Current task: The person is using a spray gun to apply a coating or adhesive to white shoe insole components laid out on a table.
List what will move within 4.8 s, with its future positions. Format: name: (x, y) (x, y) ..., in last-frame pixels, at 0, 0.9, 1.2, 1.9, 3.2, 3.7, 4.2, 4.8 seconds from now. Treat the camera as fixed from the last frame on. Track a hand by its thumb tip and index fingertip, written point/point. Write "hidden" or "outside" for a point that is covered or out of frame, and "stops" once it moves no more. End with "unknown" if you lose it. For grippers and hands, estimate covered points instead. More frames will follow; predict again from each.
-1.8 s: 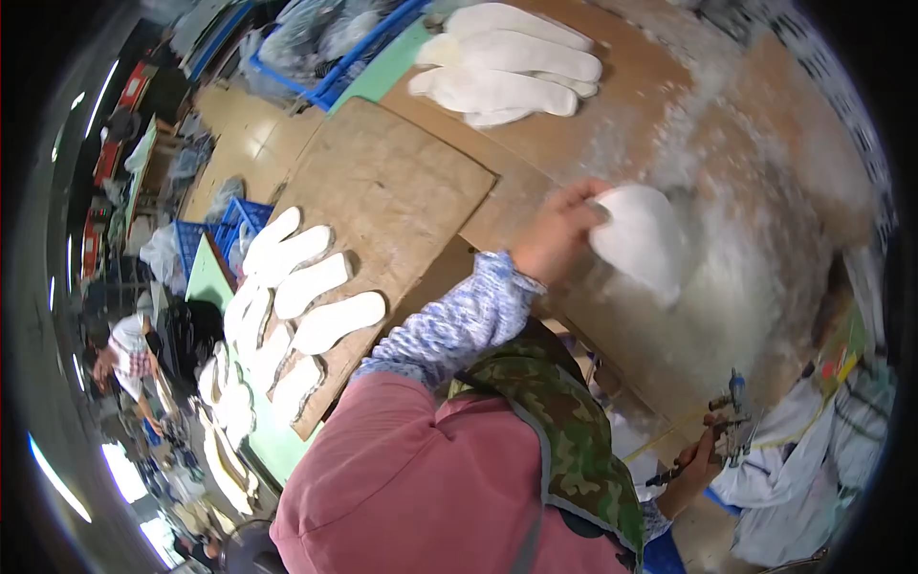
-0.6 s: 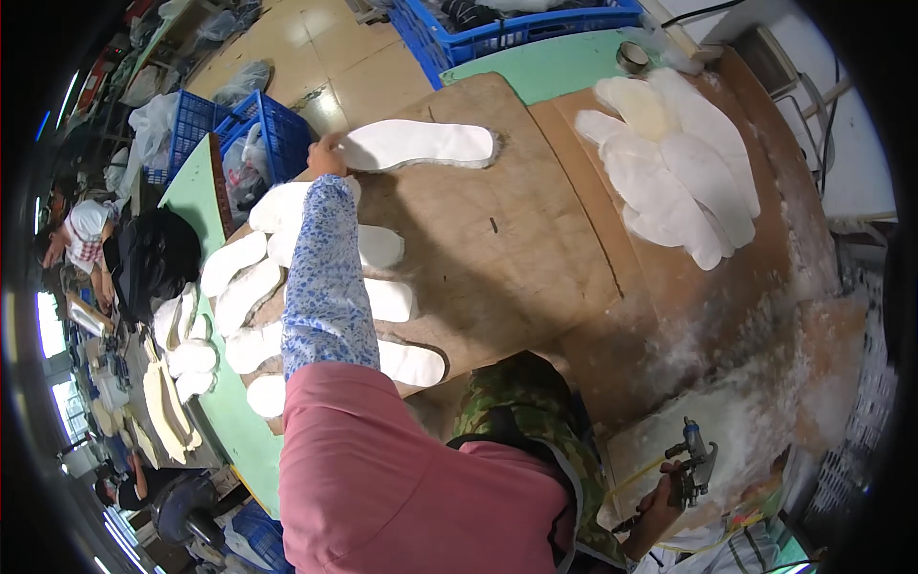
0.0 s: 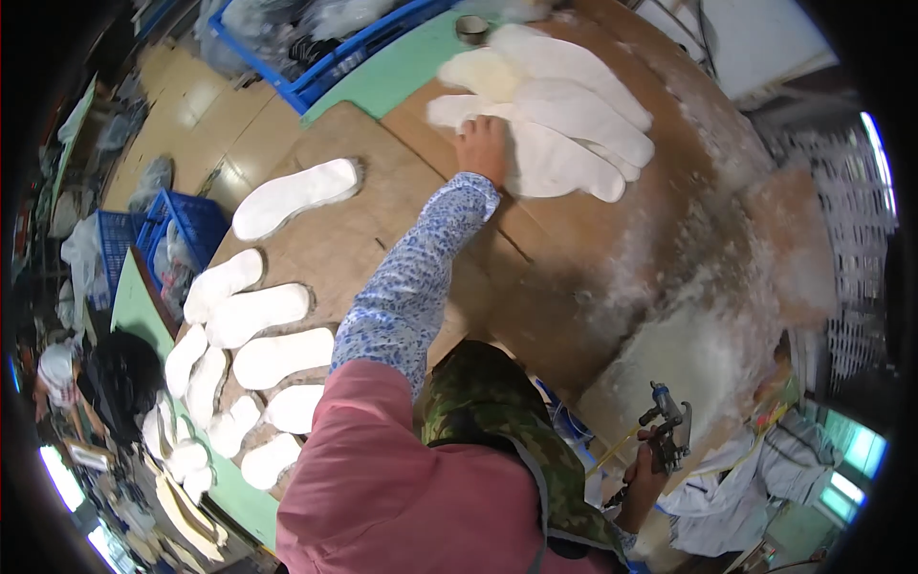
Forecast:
metal spray gun with blue nozzle: (668, 428) (672, 495) (664, 481) (687, 477) (679, 466) (673, 459) (695, 460) (675, 459)
white shoe insole: (545, 155) (681, 402) (661, 390) (657, 389) (673, 395) (668, 394) stops
left hand: (490, 141)/(496, 122) (656, 397)/(666, 379) (617, 389)/(628, 365) (614, 380)/(630, 359) (618, 409)/(647, 393) (611, 410)/(640, 400) (605, 406)/(627, 397) (609, 393)/(620, 389)
right hand: (647, 444)/(654, 429) (656, 501)/(659, 491) (650, 492)/(654, 484) (673, 484)/(675, 475) (665, 479)/(668, 467) (661, 475)/(667, 467) (680, 471)/(686, 466) (667, 474)/(674, 468)

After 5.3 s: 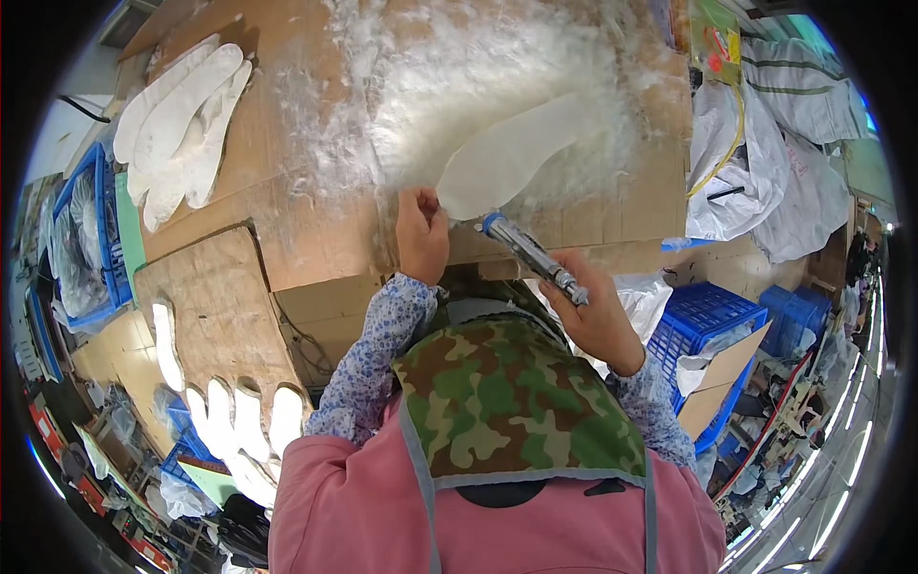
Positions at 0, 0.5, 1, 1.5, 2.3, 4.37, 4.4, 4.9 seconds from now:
metal spray gun with blue nozzle: (535, 257) (575, 239) (625, 214) (682, 199) (562, 154) (654, 259) (655, 262) (641, 273)
white shoe insole: (509, 152) (507, 154) (511, 153) (521, 147) (184, 319) hidden hidden (191, 341)
white shoe insole: hidden hidden hidden hidden (189, 104) (460, 31) (481, 44) (525, 150)
left hand: (437, 209)/(431, 196) (442, 206)/(427, 185) (446, 207)/(425, 179) (465, 188)/(465, 159) (194, 364)/(184, 352) outside outside (469, 123)/(472, 114)
right hand: (546, 284)/(548, 263) (580, 270)/(585, 250) (618, 248)/(626, 231) (665, 221)/(663, 218) (563, 194)/(557, 178) (632, 292)/(631, 277) (633, 293)/(632, 278) (624, 301)/(624, 285)

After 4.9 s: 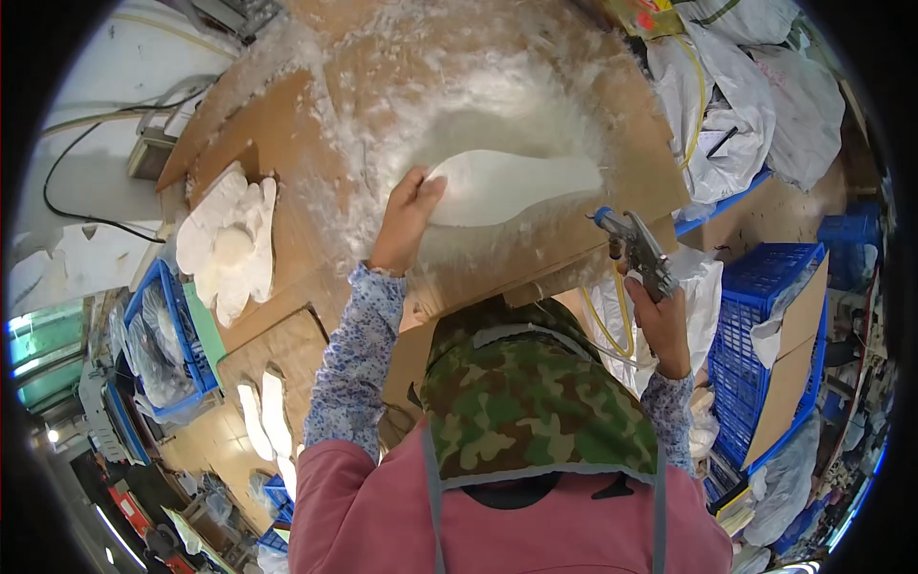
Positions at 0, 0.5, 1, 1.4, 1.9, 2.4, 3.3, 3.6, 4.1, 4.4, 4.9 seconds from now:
metal spray gun with blue nozzle: (637, 251) (535, 270) (570, 266) (631, 251) (591, 264) (512, 274) (480, 289) (488, 283) (530, 260) (557, 249) (598, 233)
white shoe insole: (509, 184) (494, 202) (499, 198) (489, 202) (498, 196) (493, 203) (498, 205) (500, 205) (494, 206) stops
left hand: (438, 182)/(443, 173) (422, 237)/(409, 218) (432, 236)/(437, 204) (526, 224)/(542, 202) (498, 244)/(501, 202) (419, 248)/(413, 228) (418, 276)/(434, 250) (419, 279)/(437, 250) (417, 281)/(434, 251) (438, 272)/(449, 244) (541, 241)/(550, 212)
right hand: (628, 283)/(627, 269) (542, 300)/(542, 276) (568, 297)/(571, 276) (617, 277)/(621, 265) (591, 291)/(592, 277) (522, 306)/(521, 274) (495, 318)/(491, 288) (507, 319)/(500, 284) (534, 290)/(540, 268) (556, 278)/(565, 262) (593, 261)/(601, 249)

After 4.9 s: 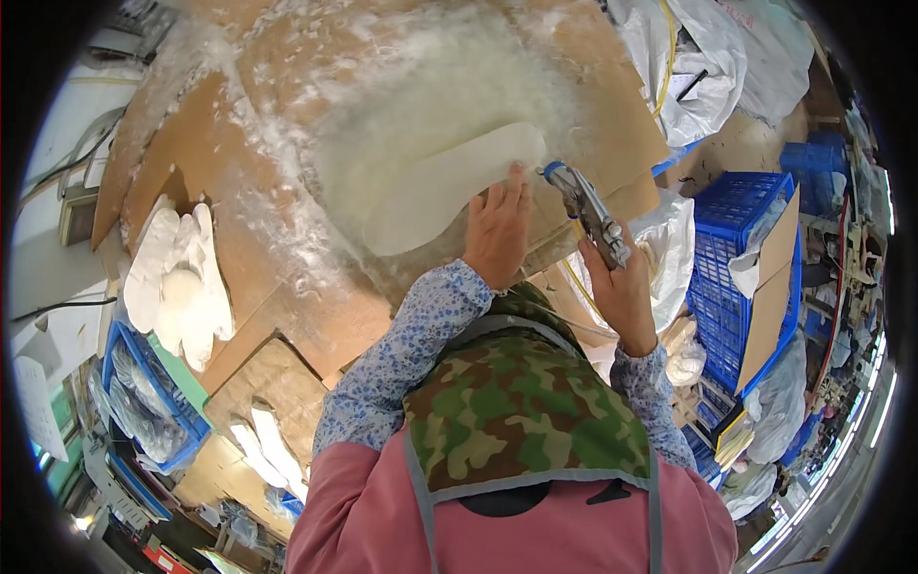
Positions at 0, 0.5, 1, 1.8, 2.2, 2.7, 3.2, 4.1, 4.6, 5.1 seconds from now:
metal spray gun with blue nozzle: (588, 211) (575, 216) (534, 232) (461, 292) (485, 283) (512, 262) (587, 209) (569, 169) (451, 185) (416, 209)
white shoe insole: (452, 181) (449, 183) (454, 182) (456, 180) (456, 178) (456, 176) (458, 177) (283, 344) (310, 399) (307, 416)
left hand: (518, 218)/(524, 185) (518, 225)/(524, 190) (389, 253)/(378, 229) (367, 244)/(361, 226) (369, 243)/(361, 223) (371, 242)/(363, 222) (377, 241)/(365, 223) (275, 420)/(254, 409) (314, 463)/(303, 467) (311, 487)/(300, 483)
right hand: (586, 244)/(594, 228) (579, 247)/(587, 233) (541, 264)/(547, 246) (481, 317)/(475, 293) (503, 317)/(498, 289) (520, 293)/(523, 273) (582, 244)/(589, 228) (573, 206)/(563, 183) (476, 229)/(468, 209) (441, 243)/(435, 230)

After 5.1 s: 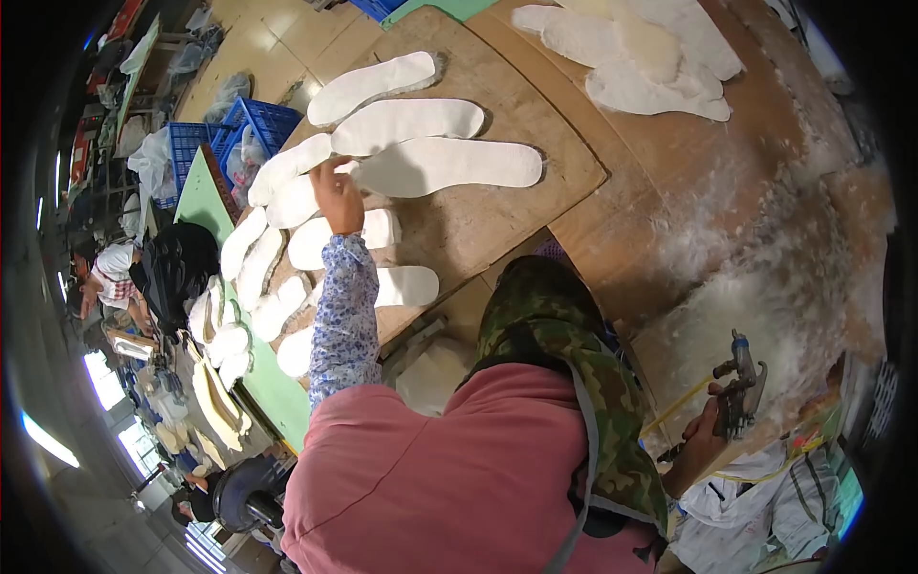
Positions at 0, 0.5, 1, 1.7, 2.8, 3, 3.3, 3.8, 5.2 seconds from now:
metal spray gun with blue nozzle: (737, 385) (734, 399) (701, 452) (686, 479) (697, 456) (687, 433) (686, 416) (688, 411) (698, 429)
white shoe insole: (656, 95) (656, 95) (689, 117) (802, 385) (712, 354) stops
left hand: (342, 177)/(345, 159) (437, 76)/(446, 70) (670, 105)/(666, 92) (848, 384)/(839, 380) (699, 308)/(716, 298) (696, 310)/(717, 298) (699, 300)/(707, 296) (702, 311)/(713, 309) (701, 299)/(713, 306)
right hand: (716, 400)/(716, 388) (707, 413)/(718, 401) (681, 457)/(688, 448) (668, 483)/(677, 477) (682, 461)/(687, 457) (670, 445)/(686, 440) (668, 430)/(687, 424) (670, 427)/(691, 417) (681, 439)/(693, 438)

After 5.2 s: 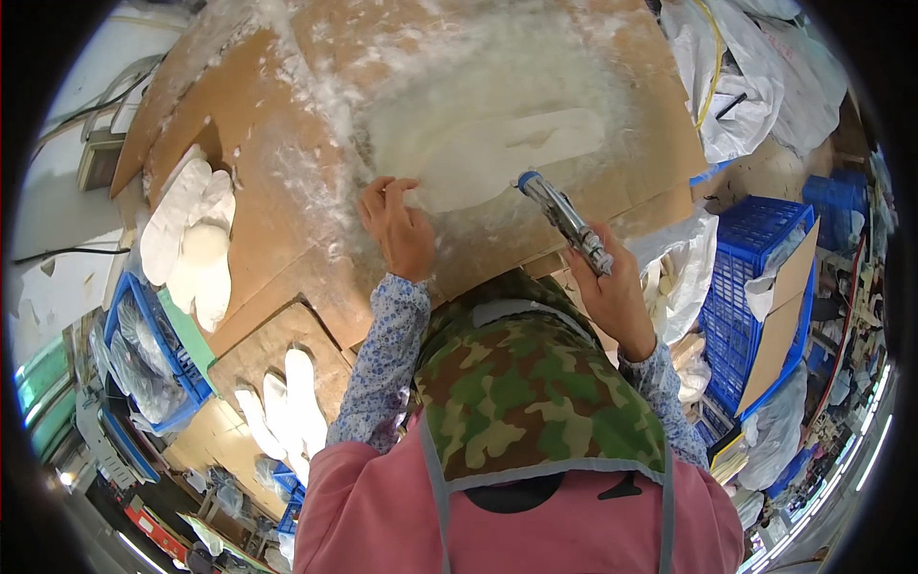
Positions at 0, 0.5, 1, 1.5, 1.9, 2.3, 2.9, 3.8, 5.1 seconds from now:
metal spray gun with blue nozzle: (565, 221) (608, 207) (649, 196) (589, 208) (538, 228) (527, 238) (644, 178) (517, 157) (514, 203)
white shoe insole: (502, 156) (506, 156) (507, 158) (510, 153) (503, 157) (500, 157) (505, 152) (352, 382) (326, 404)
left hand: (405, 204)/(412, 187) (544, 204)/(556, 173) (556, 200)/(575, 165) (456, 215)/(455, 189) (419, 205)/(407, 178) (419, 202)/(413, 175) (427, 187)/(421, 177) (342, 441)/(337, 443) (352, 354)/(341, 339)
right hand: (570, 255)/(577, 230) (607, 239)/(615, 219) (643, 223)/(651, 211) (593, 239)/(600, 220) (547, 258)/(552, 236) (534, 273)/(540, 245) (637, 210)/(641, 198) (540, 201)/(519, 169) (522, 243)/(517, 222)

